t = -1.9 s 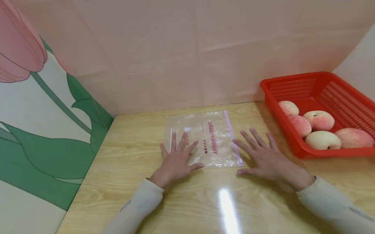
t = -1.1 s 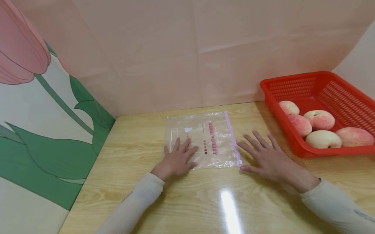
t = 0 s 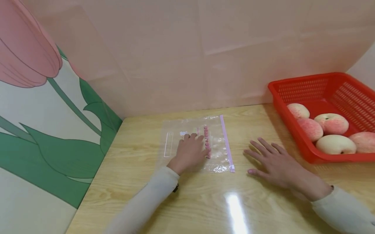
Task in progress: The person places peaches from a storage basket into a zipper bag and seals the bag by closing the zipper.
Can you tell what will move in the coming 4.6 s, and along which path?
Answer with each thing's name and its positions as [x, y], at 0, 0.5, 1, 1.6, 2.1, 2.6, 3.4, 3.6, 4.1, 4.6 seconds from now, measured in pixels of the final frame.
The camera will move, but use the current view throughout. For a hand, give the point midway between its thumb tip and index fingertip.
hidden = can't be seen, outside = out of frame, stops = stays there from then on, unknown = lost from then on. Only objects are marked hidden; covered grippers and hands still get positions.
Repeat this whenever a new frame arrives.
left hand: [214, 143] [233, 138] [233, 140] [229, 139] [229, 141] [229, 140] [228, 134] [228, 133] [224, 131] [227, 134]
right hand: [253, 161] [253, 163] [253, 164] [251, 164] [243, 159] [239, 160] stops

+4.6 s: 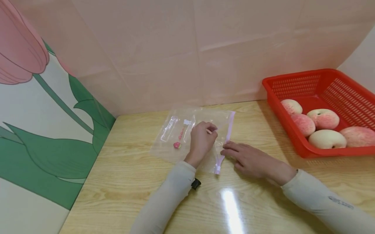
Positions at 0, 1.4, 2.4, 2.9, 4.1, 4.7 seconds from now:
left hand: [223, 131] [212, 126] stops
right hand: [235, 157] [233, 157] [235, 155] [237, 154] [300, 128] [319, 135]

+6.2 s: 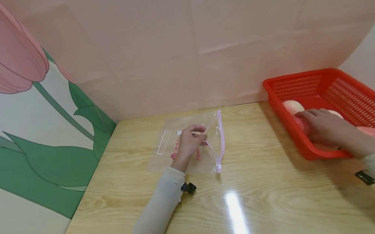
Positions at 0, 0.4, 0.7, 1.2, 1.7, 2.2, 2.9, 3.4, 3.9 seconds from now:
small round pink and cream peach: [304, 124] [303, 122] [303, 121] [304, 119] [306, 116] [306, 114] [308, 110] [305, 108] [293, 109]
right hand: [308, 128] [310, 128] [311, 125] [310, 121] [310, 119] [308, 116] [309, 110] [308, 108] [298, 110]

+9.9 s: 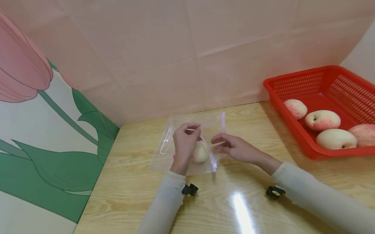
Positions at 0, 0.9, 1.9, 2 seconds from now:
left hand: [207, 127] [199, 124] stops
right hand: [223, 145] [229, 149] [253, 141] [257, 140]

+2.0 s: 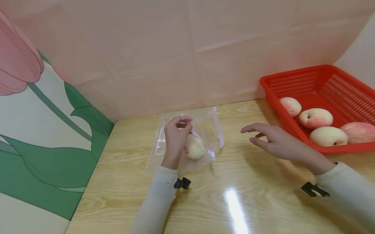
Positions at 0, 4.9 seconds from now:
oval cream and pink peach: [329, 136] [314, 128]
right hand: [253, 137] [311, 130]

